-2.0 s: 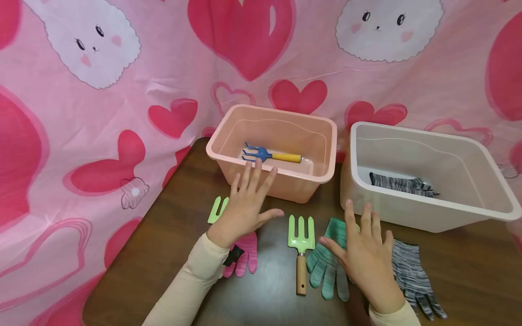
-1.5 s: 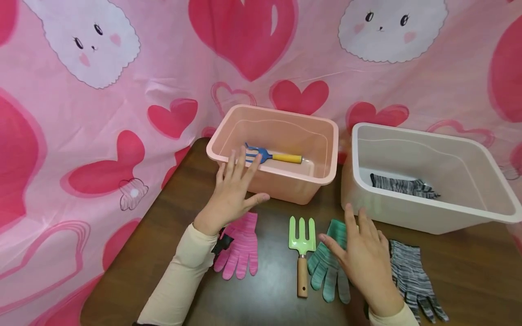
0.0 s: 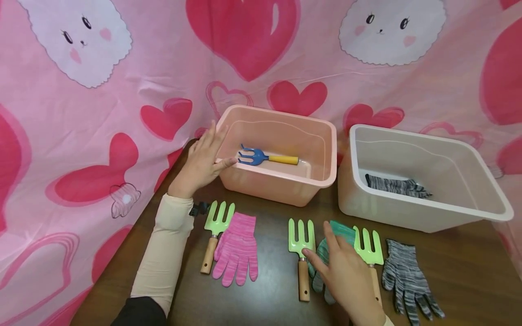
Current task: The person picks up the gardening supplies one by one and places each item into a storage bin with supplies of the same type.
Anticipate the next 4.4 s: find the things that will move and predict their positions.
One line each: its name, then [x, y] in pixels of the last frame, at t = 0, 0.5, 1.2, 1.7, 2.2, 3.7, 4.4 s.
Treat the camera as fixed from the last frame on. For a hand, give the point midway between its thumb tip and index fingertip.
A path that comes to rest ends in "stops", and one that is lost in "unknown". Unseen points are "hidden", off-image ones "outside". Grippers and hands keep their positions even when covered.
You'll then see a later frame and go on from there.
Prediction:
pink knit glove: [237, 247] [237, 247] [237, 247] [236, 241] [247, 243] [251, 256] [251, 256]
right hand: [315, 237] [309, 250] [266, 256] [220, 263] [227, 264] [214, 248] [221, 255]

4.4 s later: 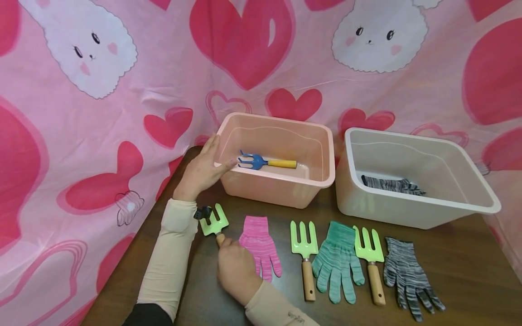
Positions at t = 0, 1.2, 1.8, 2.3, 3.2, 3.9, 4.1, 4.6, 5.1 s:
green hand fork with wooden handle: [218, 230] [239, 224] [258, 215] [261, 215] [268, 209] [278, 188] [279, 184] [277, 174] [278, 163]
right hand: [225, 256] [261, 233] [282, 223] [285, 221] [297, 212] [310, 193] [310, 189] [307, 177] [305, 167]

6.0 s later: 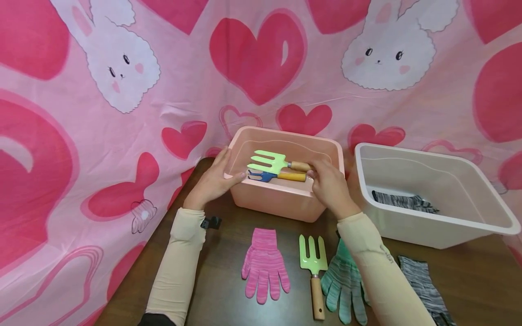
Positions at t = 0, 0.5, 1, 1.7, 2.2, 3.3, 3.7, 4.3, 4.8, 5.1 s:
green hand fork with wooden handle: [315, 273] [315, 273] [315, 273] [315, 273] [315, 273] [315, 273] [315, 273] [317, 272] [311, 266] [310, 262]
right hand: [309, 168] [308, 163] [300, 172] [295, 165] [305, 168] [327, 251] [323, 290] [311, 306] [309, 294] [310, 291]

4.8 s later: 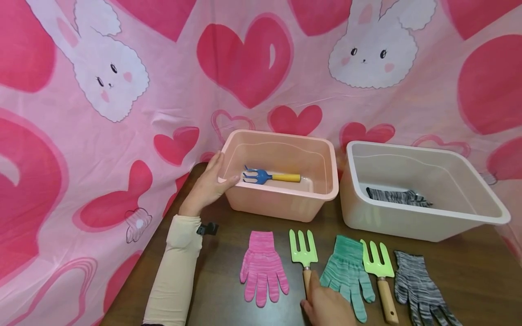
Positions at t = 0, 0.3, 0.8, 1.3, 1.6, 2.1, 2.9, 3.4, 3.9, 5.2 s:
green hand fork with wooden handle: [306, 264] [304, 261] [305, 258] [309, 249] [313, 245] [316, 236] [313, 229] [312, 219] [313, 204] [291, 176]
right hand: [307, 294] [307, 290] [311, 295] [323, 278] [332, 264] [346, 249] [346, 236] [347, 225] [346, 211] [320, 177]

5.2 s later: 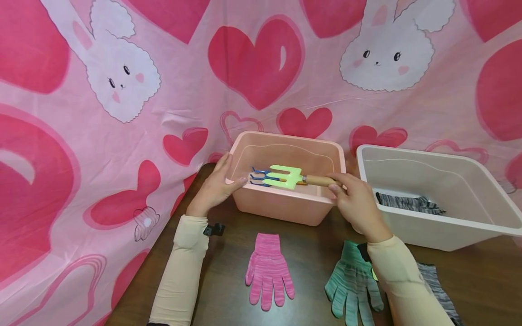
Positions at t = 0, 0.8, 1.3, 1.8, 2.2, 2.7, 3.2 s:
green hand fork with wooden handle: [300, 179] [287, 166] [286, 166] [303, 190] stops
right hand: [329, 181] [312, 164] [309, 164] [312, 151] [316, 151] [319, 165] [350, 182]

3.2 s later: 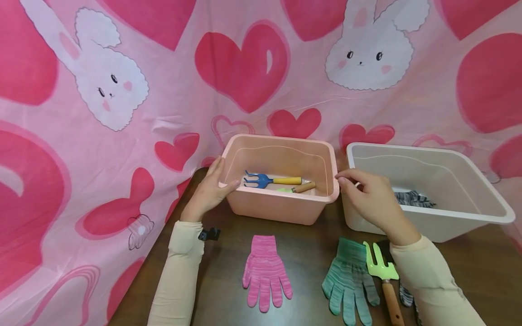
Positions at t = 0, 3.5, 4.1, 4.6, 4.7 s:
green hand fork with wooden handle: [385, 279] [414, 261] [408, 254] [394, 250] [391, 250]
right hand: [338, 180] [451, 286] [449, 274] [435, 264] [431, 263]

